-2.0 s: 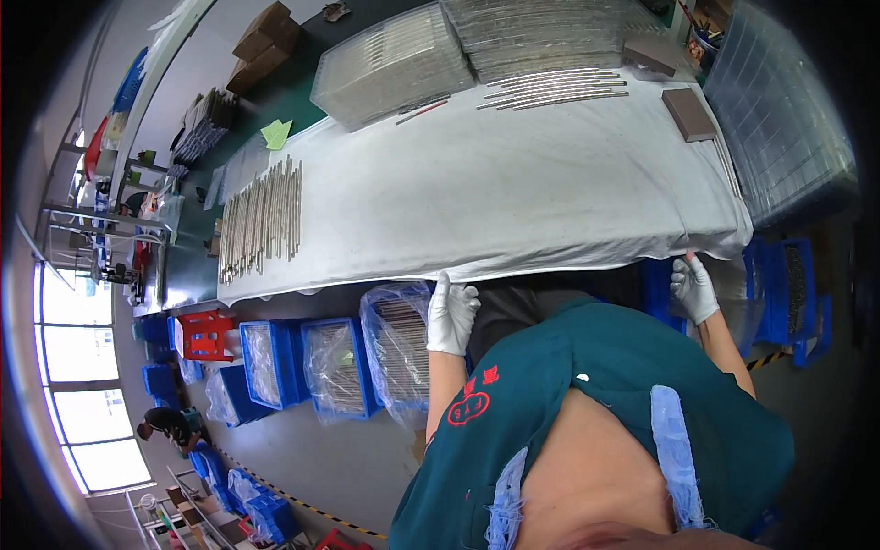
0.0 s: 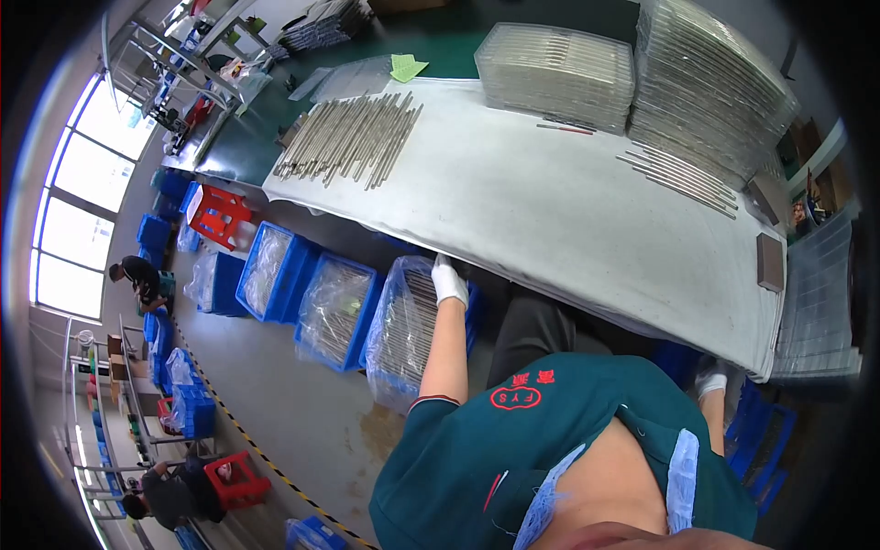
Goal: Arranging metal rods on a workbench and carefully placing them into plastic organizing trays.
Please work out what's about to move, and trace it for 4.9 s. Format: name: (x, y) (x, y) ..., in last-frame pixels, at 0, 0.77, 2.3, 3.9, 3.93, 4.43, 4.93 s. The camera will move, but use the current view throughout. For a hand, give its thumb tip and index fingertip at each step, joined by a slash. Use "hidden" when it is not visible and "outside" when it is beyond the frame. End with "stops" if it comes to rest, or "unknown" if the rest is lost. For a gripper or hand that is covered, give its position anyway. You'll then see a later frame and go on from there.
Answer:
bunch of metal rods: hidden hidden hidden (430, 311) (433, 310) (422, 344) (573, 294)
left hand: (441, 247)/(448, 241) (487, 340)/(485, 343) (438, 297)/(438, 301) (447, 322)/(442, 321) (451, 324)/(445, 322) (447, 352)/(440, 345) (605, 267)/(608, 297)
right hand: (717, 352)/(713, 344) (618, 356)/(615, 347) (468, 208)/(468, 205) (469, 198)/(470, 203) (471, 196)/(471, 201) (461, 232)/(440, 198) (597, 262)/(570, 238)

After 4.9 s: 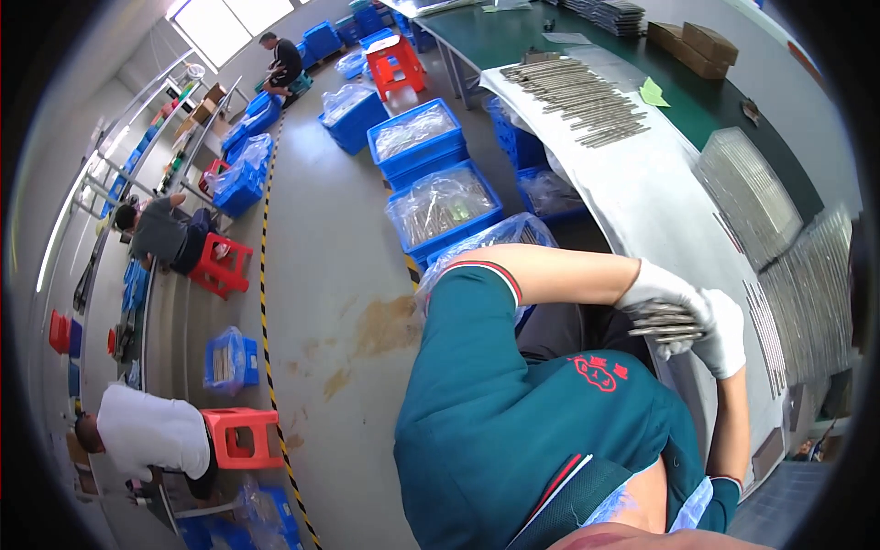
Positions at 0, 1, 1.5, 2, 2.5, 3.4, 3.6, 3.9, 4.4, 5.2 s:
bunch of metal rods: (665, 322) (734, 301) (736, 286) (688, 337) (681, 337) (693, 365) (704, 367) (697, 366) (701, 363) (738, 353)
left hand: (706, 313)/(689, 339) (759, 338)/(779, 277) (752, 317)/(751, 294) (709, 349)/(736, 307) (702, 312)/(710, 277) (700, 336)/(706, 320) (663, 396)/(696, 372) (660, 401)/(699, 373) (664, 437)/(699, 429) (460, 352)/(452, 358)
right hand: (690, 318)/(689, 284) (693, 315)/(722, 301) (700, 307)/(704, 300) (693, 336)/(680, 335) (685, 358)/(709, 327) (689, 375)/(710, 345) (761, 329)/(759, 305) (766, 287)/(737, 268) (777, 335)/(758, 310) (692, 362)/(703, 333)

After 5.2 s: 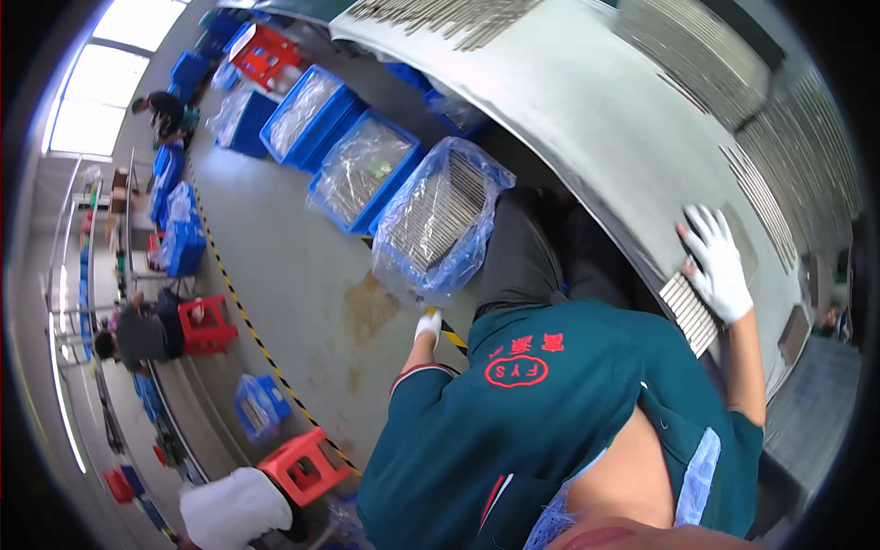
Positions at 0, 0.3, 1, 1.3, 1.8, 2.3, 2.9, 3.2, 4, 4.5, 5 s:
bunch of metal rods: hidden hidden hidden hidden hidden (480, 199) (448, 222) (458, 212) (596, 187) (707, 167) (713, 147)
left hand: (446, 304)/(442, 311) (457, 329)/(456, 335) (470, 229)/(487, 239) (464, 230)/(485, 237) (490, 191)/(495, 210) (492, 198)/(473, 219) (471, 229)/(463, 236) (475, 240)/(473, 243) (561, 267)/(552, 260) (703, 134)/(713, 194) (680, 81)/(677, 143)
right hand: (686, 270)/(690, 228) (681, 245)/(684, 192) (621, 218)/(594, 193) (624, 224)/(600, 198) (625, 227)/(600, 196) (606, 218)/(599, 196) (604, 214)/(602, 196) (610, 208)/(594, 192) (589, 197)/(546, 190) (678, 187)/(680, 155) (683, 152)/(685, 142)

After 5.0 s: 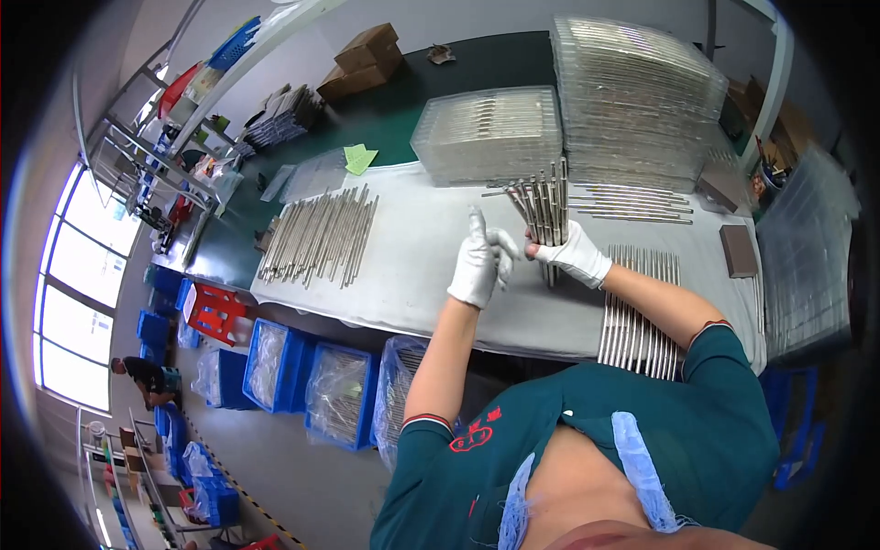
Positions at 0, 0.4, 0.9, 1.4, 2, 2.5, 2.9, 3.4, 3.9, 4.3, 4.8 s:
bunch of metal rods: (642, 311) (642, 311) (642, 311) (643, 314) (600, 309) (631, 311) (632, 311) (632, 311) (632, 311) (635, 313) (655, 311)
bunch of metal rods: (546, 220) (535, 248) (538, 301) (520, 305) (506, 310) (554, 311) (555, 309) (553, 304) (555, 303) (552, 307) (572, 305)
left hand: (480, 206)/(514, 252) (563, 252)/(534, 217) (565, 284)/(538, 227) (526, 273)/(502, 243) (483, 279)/(470, 267) (543, 290)/(528, 273) (567, 388)/(564, 330) (584, 390)/(594, 330) (597, 386)/(612, 332) (539, 310)/(517, 278) (573, 296)/(550, 281)
right hand: (526, 251)/(525, 238) (521, 294)/(506, 260) (519, 318)/(513, 325) (626, 335)/(615, 291) (550, 350)/(528, 302) (620, 350)/(599, 309) (581, 210)/(549, 206) (576, 186)/(545, 199) (577, 195)/(546, 209) (590, 302)/(574, 253) (655, 329)/(645, 280)

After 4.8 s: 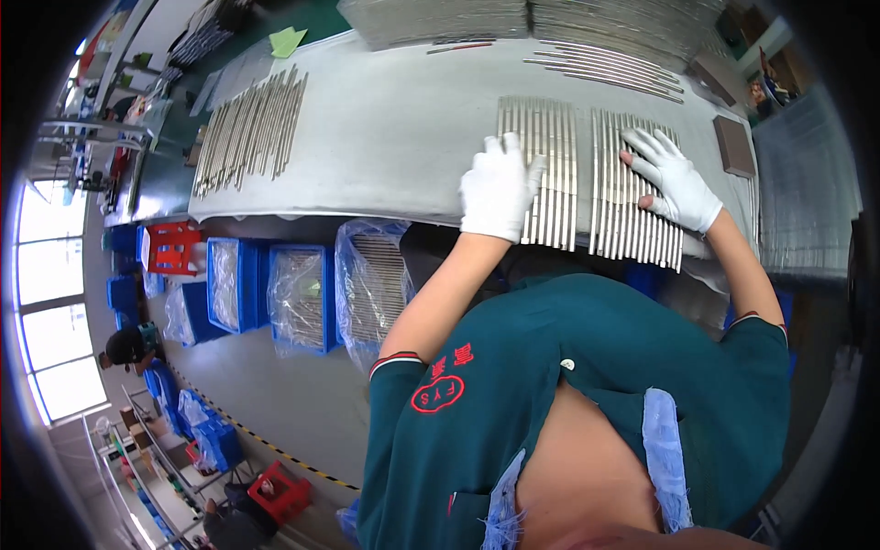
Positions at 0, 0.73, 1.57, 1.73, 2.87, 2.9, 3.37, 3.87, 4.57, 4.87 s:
bunch of metal rods: (637, 188) (625, 174) stops
bunch of metal rods: (538, 172) (556, 174) stops
bunch of metal rods: hidden hidden hidden hidden (396, 290) (399, 283) (369, 235) (401, 132) (473, 71) (456, 77)
left hand: (538, 162)/(510, 144) (425, 286)/(428, 278) (413, 240)/(395, 272) (413, 243)/(394, 273) (415, 301)/(415, 304) (417, 302)/(416, 306) (411, 280)/(401, 274) (298, 181)/(411, 190) (484, 81)/(455, 59) (478, 74)/(454, 56)
right hand: (639, 208)/(624, 152) (452, 227)/(419, 188) (451, 213)/(427, 212) (450, 215)/(425, 214) (437, 205)/(417, 206) (438, 203)/(417, 203) (422, 254)/(371, 275) (401, 167)/(380, 137) (468, 122)/(458, 91) (537, 138)/(527, 106)

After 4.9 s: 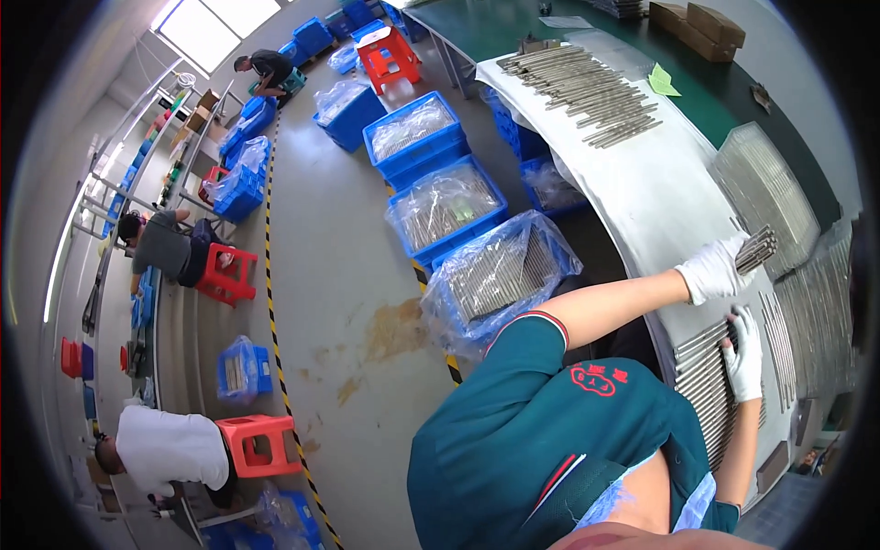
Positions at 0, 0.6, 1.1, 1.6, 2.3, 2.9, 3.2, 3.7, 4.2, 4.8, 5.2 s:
bunch of metal rods: (740, 260) (727, 252) (687, 307) (673, 283) (694, 301) (688, 303) (685, 303) (686, 304) (686, 302) (693, 308) (693, 308)
left hand: (750, 275)/(751, 250) (722, 282)/(718, 276) (691, 317)/(680, 283) (688, 240)/(677, 219) (666, 360)/(700, 316) (646, 365)/(686, 314) (642, 361)/(682, 312) (642, 374)/(689, 335) (643, 366)/(683, 323) (560, 309)/(572, 294) (555, 335)/(563, 312)
right hand: (722, 337)/(733, 315) (702, 347)/(711, 317) (674, 320)/(702, 275) (661, 272)/(665, 242) (781, 284)/(758, 265) (752, 229)/(723, 211) (756, 233)/(724, 217) (769, 273)/(736, 253) (782, 293)/(749, 268) (794, 365)/(771, 336) (792, 379)/(777, 357)

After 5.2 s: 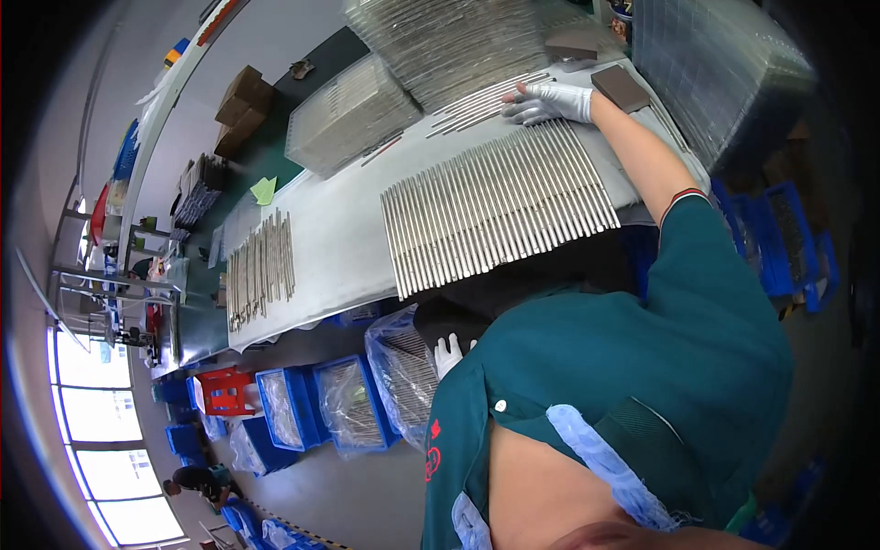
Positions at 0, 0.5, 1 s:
left hand: (471, 343)/(451, 331) (464, 343)/(459, 351) (460, 355)/(463, 362)
right hand: (516, 83)/(504, 99) (481, 86)/(476, 99) (525, 38)/(511, 44)

